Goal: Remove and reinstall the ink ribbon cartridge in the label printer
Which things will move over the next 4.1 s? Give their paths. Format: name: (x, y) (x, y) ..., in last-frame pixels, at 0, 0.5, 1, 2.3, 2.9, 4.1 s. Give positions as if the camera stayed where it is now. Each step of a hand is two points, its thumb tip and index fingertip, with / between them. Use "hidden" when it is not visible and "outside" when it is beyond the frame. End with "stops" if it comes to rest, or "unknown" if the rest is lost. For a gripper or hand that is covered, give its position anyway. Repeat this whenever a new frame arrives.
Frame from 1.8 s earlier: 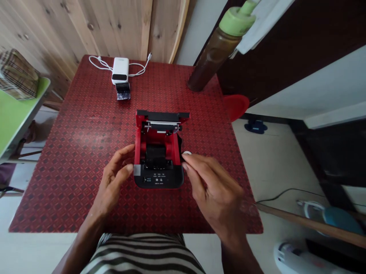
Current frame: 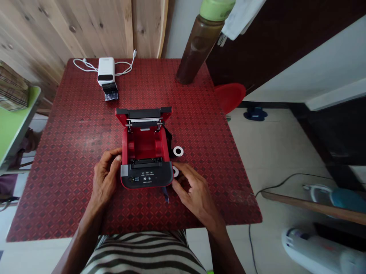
black ribbon roll with white core: (177, 152) (177, 152) (191, 149) (145, 150) (145, 148) (145, 157)
left hand: (121, 154)/(125, 151) (121, 154)/(125, 151) (121, 155)/(126, 151) (121, 159)/(127, 154) (122, 159)/(127, 154) (121, 125)/(120, 132)
right hand: (174, 176)/(167, 166) (190, 162)/(189, 157) (180, 152)/(186, 147) (148, 149)/(143, 149) (147, 146)/(142, 147) (152, 172)/(142, 170)

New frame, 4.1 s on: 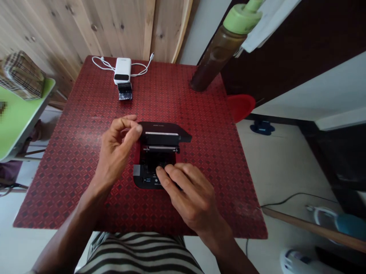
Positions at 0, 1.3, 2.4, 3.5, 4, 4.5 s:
black ribbon roll with white core: (158, 158) hidden (157, 153) (155, 149) (154, 148) (212, 134)
left hand: (140, 125)/(137, 131) (137, 158)/(137, 142) (140, 165)/(139, 144) (129, 155)/(136, 150) (131, 155)/(137, 150) (133, 155)/(137, 150)
right hand: (166, 174)/(155, 171) (166, 177)/(167, 161) (172, 187)/(181, 175) (156, 143)/(151, 145) (158, 150)/(154, 151) (203, 134)/(212, 135)

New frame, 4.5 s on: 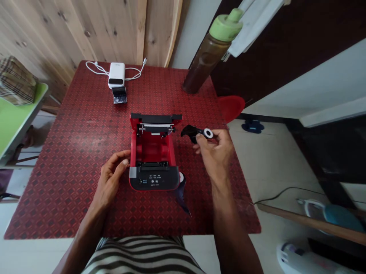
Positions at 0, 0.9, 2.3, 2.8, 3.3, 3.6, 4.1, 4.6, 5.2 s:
black ribbon roll with white core: (181, 179) (181, 179) (153, 153) (151, 153) (151, 154) (152, 155) hidden hidden hidden
black ribbon roll with white core: (204, 135) (179, 143) stops
left hand: (128, 158)/(132, 153) (130, 158)/(132, 153) (130, 160)/(134, 155) (131, 160)/(133, 155) (117, 146)/(121, 142) (128, 110)/(140, 113) (139, 155)/(130, 137) (139, 156)/(135, 140) (135, 166)/(133, 148)
right hand: (195, 135)/(204, 135) (185, 164)/(183, 163) (158, 149)/(147, 153) (159, 152)/(139, 154) (155, 163)/(152, 171) (165, 167)/(158, 175) (165, 174)/(160, 179) (159, 178)/(165, 158) (169, 185)/(181, 163)

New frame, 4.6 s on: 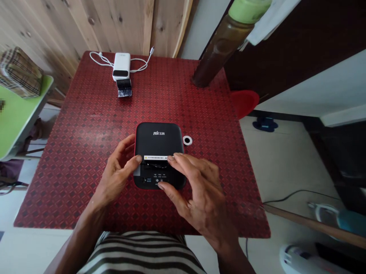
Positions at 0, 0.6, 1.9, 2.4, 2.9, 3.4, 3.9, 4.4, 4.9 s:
black ribbon roll with white core: hidden hidden (157, 153) (157, 153) (156, 151) (154, 146) (212, 165) (183, 168) (185, 169)
left hand: (143, 153)/(139, 136) (139, 164)/(137, 144) (141, 163)/(140, 143) (124, 147)/(132, 142) (122, 145)/(131, 144) (123, 145)/(131, 144) (128, 147)/(133, 144) stops
right hand: (164, 178)/(171, 156) (174, 184)/(188, 163) (165, 185)/(181, 164) (169, 154)/(157, 153) (157, 144)/(152, 147) (157, 146)/(153, 148) (206, 169)/(210, 161) (183, 174)/(176, 163) (197, 169)/(189, 158)

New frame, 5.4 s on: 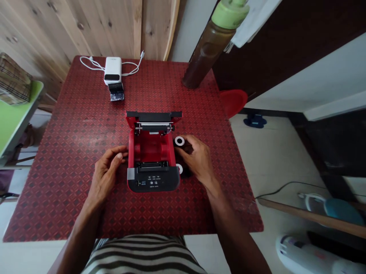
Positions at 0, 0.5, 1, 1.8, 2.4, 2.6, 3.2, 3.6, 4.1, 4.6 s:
black ribbon roll with white core: (179, 142) (208, 186) (147, 154) (148, 157) (150, 149) (150, 148) (145, 154) (149, 152) hidden hidden
left hand: (124, 152)/(127, 148) (127, 155)/(129, 150) (126, 156)/(130, 152) (126, 157)/(130, 152) (126, 157)/(131, 153) (127, 157)/(131, 153) (120, 150)/(125, 147) (118, 110)/(129, 119) (133, 157)/(125, 136) (134, 159)/(131, 138)
right hand: (175, 147)/(175, 142) (200, 192)/(185, 166) (152, 158)/(146, 157) (156, 158)/(149, 158) (155, 152)/(152, 151) (156, 150)/(153, 152) (160, 161)/(138, 159) (158, 167)/(147, 169) (159, 175)/(148, 174) (166, 173)/(165, 156)

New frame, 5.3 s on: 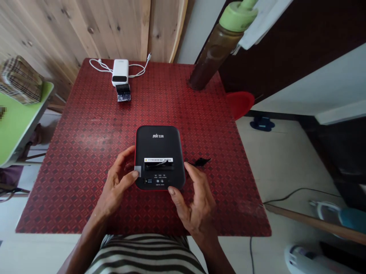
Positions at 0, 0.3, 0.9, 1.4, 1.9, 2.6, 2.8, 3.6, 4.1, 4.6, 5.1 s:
black ribbon roll with white core: hidden hidden hidden (157, 151) (155, 151) (154, 147) (155, 147) (194, 136) (186, 140) stops
left hand: (138, 170)/(137, 147) (138, 166)/(137, 148) (140, 165)/(138, 145) (136, 163)/(138, 147) (125, 154)/(135, 151) (128, 154)/(136, 151) (130, 154)/(137, 151) (133, 155)/(137, 151) (133, 155)/(137, 152) (134, 155)/(138, 152) (135, 158)/(137, 152)
right hand: (173, 185)/(184, 162) (173, 184)/(184, 162) (172, 185)/(184, 164) (187, 164)/(180, 157) (159, 150)/(153, 148) (155, 147)/(150, 144) (156, 148)/(150, 146) (187, 137)/(193, 136) (183, 148)/(183, 139) (188, 177)/(188, 179) (188, 175)/(184, 158)

